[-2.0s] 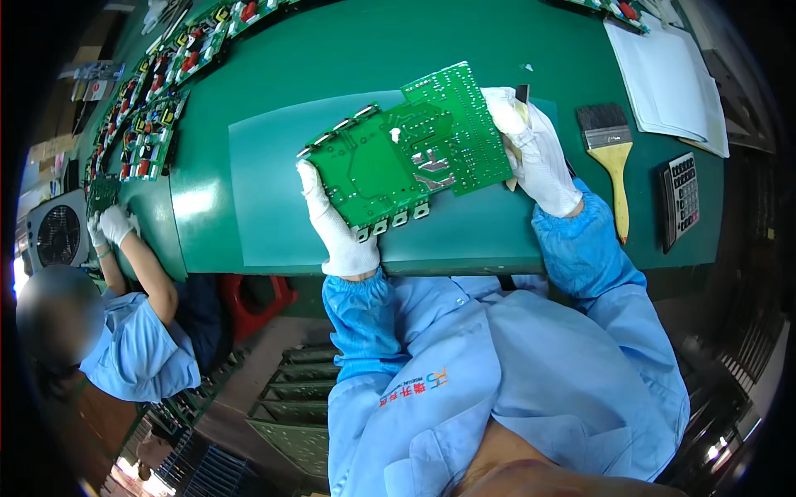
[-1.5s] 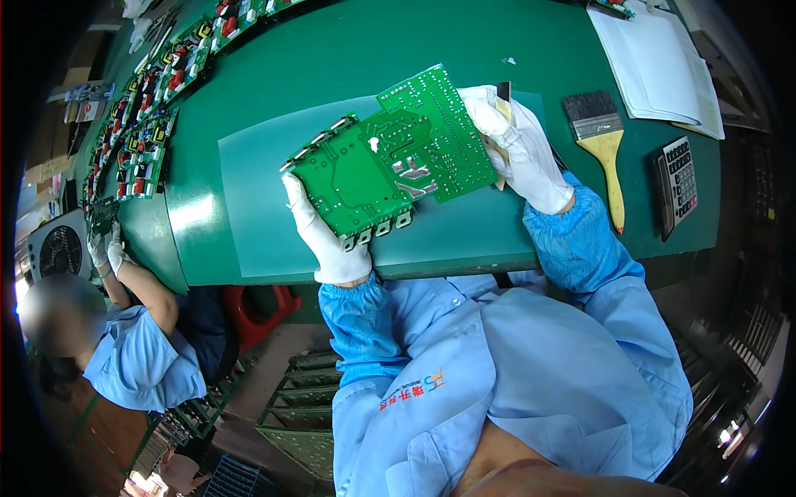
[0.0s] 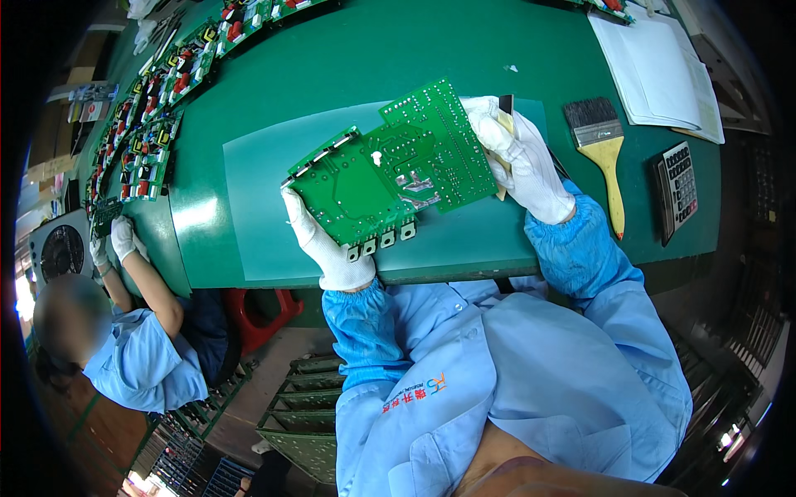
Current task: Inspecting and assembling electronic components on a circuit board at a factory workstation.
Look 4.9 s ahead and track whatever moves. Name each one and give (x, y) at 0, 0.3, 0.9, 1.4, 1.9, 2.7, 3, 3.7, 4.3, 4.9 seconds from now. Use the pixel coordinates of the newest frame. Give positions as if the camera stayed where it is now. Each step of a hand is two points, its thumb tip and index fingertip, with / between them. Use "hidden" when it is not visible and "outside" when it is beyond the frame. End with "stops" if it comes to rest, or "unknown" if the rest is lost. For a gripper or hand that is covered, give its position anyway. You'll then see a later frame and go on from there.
small wooden-handled brush: (504, 139) (503, 138) (503, 140) (503, 137) (465, 123) (456, 123) (468, 126) (508, 132) stops
left hand: (284, 195)/(310, 160) (284, 197)/(305, 162) (284, 198)/(307, 164) (284, 197)/(310, 163) (299, 193)/(322, 165) (300, 194)/(325, 166) (301, 191)/(323, 164) (296, 185)/(321, 156) (293, 186)/(319, 157) (285, 187)/(316, 156)
right hand: (479, 122)/(457, 114) (478, 121)/(456, 114) (478, 123)/(457, 110) (482, 117)/(460, 112) (459, 120)/(457, 102) (451, 120)/(447, 107) (456, 121)/(455, 107) (478, 129)/(468, 119) (478, 120)/(472, 126) (474, 120)/(471, 124)

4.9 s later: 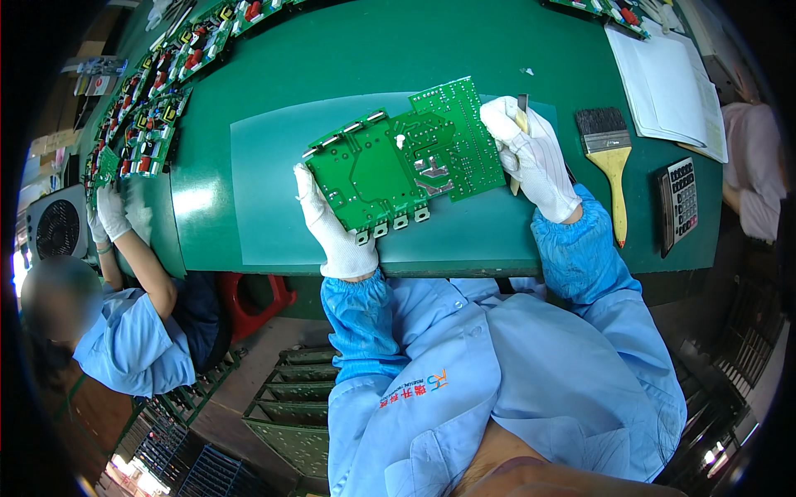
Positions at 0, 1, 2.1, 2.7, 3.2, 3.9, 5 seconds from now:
green circuit board with yellow wire: (405, 162) (404, 161) (409, 161) (406, 161) (419, 157) (421, 155) (415, 173)
left hand: (293, 169)/(327, 141) (292, 175)/(328, 145) (288, 179)/(349, 144) (287, 178)/(348, 140) (320, 158)/(347, 141) (326, 155)/(345, 145) (306, 222)/(372, 157)
right hand: (490, 117)/(486, 122) (494, 113)/(487, 119) (494, 108)/(496, 123) (495, 110)/(489, 115) stops

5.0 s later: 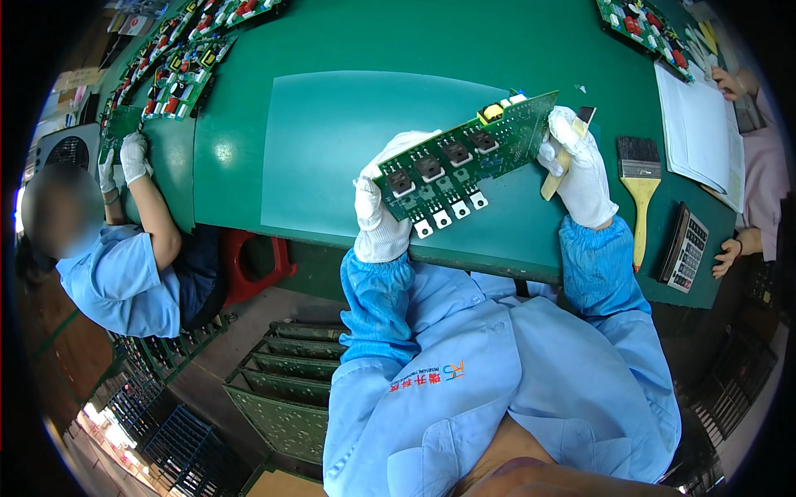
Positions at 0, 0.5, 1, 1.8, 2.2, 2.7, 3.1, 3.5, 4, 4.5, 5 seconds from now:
green circuit board with yellow wire: (466, 159) (468, 159) (479, 148) (479, 150) (470, 148) (433, 124) (445, 125) (475, 119) (455, 200) (456, 154) (453, 152)
small wooden-handled brush: (567, 152) (567, 150) (573, 138) (571, 136) (567, 142) (528, 165) (524, 166) (582, 82) (486, 128) (573, 117) (552, 128)
left hand: (354, 183)/(424, 135) (361, 180)/(422, 136) (373, 125)/(421, 123) (371, 125)/(414, 120) (357, 128)/(396, 114) (330, 168)/(371, 116) (388, 189)/(392, 150) (447, 216)/(420, 171) (388, 151)/(442, 134) (333, 124)/(414, 103) (334, 119)/(414, 105)
right hand: (556, 117)/(546, 120) (558, 117)/(544, 114) (566, 109)/(537, 107) (562, 111)/(536, 115) (569, 107)/(536, 119) (524, 114)/(481, 138) (512, 112)/(497, 128) (516, 89)/(508, 60) (457, 179)/(460, 142) (547, 120)/(527, 92) (554, 92)/(509, 94)

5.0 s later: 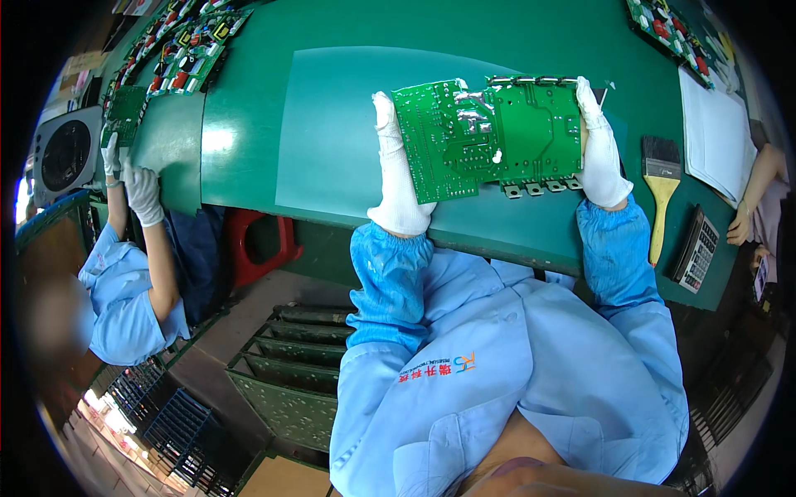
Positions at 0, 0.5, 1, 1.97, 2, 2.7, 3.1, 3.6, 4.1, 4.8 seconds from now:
green circuit board with yellow wire: (489, 137) (489, 137) (488, 136) (486, 138) (486, 137) (487, 136) (487, 136) (487, 135) (487, 134) (475, 123)
left hand: (367, 93)/(450, 86) (368, 95)/(445, 89) (375, 93)/(449, 87) (368, 93)/(452, 83) (369, 93)/(452, 84) (374, 95)/(451, 84) (370, 93)/(451, 84) (376, 96)/(452, 85) (379, 97)/(436, 89) (369, 100)/(418, 85)
right hand: (592, 87)/(545, 84) (589, 88)/(543, 83) (586, 87)/(543, 85) (582, 94)/(548, 83) (581, 93)/(546, 83) (583, 96)/(549, 90) (581, 92)/(543, 93) (581, 90)/(546, 88) (581, 90)/(553, 117) (573, 84)/(542, 98)

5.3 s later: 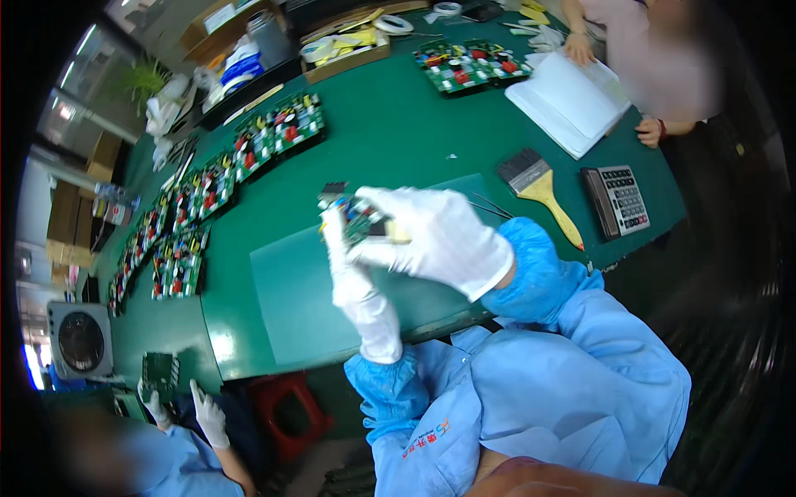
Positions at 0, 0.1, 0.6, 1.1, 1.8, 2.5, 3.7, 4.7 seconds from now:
green circuit board with yellow wire: (358, 217) (386, 213) (394, 220) (391, 222) (389, 222) (395, 225) stops
small wooden-handled brush: (396, 231) (414, 194) (454, 164) (448, 173) (446, 211) stops
left hand: (356, 257)/(341, 219) (384, 244)/(363, 202) (302, 233)/(329, 211) (323, 239)/(336, 219) (324, 242)/(338, 224) (324, 240)/(341, 225) (322, 243)/(337, 227) (319, 246)/(337, 228)
right hand: (365, 249)/(373, 198) (388, 219)/(396, 187) (437, 162)/(424, 174) (435, 165)/(417, 183) (435, 163)/(406, 174) (436, 166)/(408, 178) (438, 172)/(415, 173) (439, 172)/(415, 174)

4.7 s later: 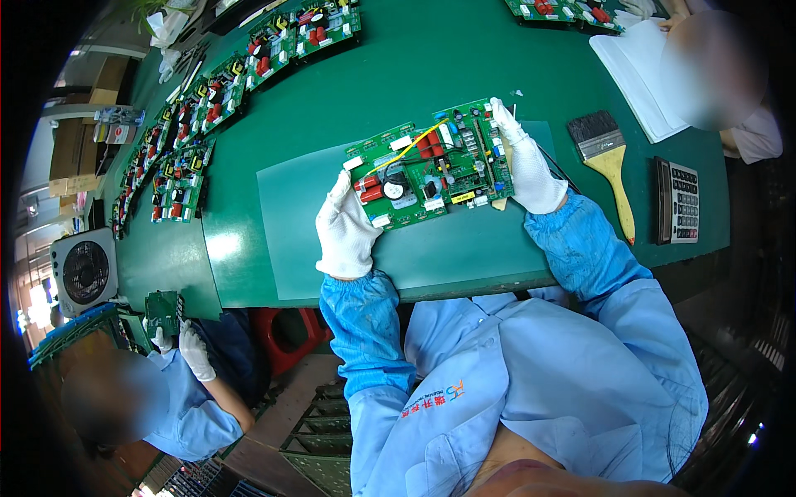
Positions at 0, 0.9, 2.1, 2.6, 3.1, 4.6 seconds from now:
green circuit board with yellow wire: (429, 165) (430, 163) (427, 190) (415, 248) (414, 234) (400, 225)
small wooden-handled brush: (506, 159) (509, 158) (508, 176) (520, 245) (515, 266) (509, 242)
left hand: (338, 176)/(363, 155) (339, 175)/(361, 154) (341, 189)/(359, 173) (289, 225)/(343, 192) (359, 291)/(380, 237) (361, 272)/(384, 233)
right hand: (501, 110)/(468, 104) (502, 111)/(475, 103) (486, 125)/(477, 162) (507, 204)/(488, 232) (506, 210)/(480, 233) (501, 241)/(493, 224)

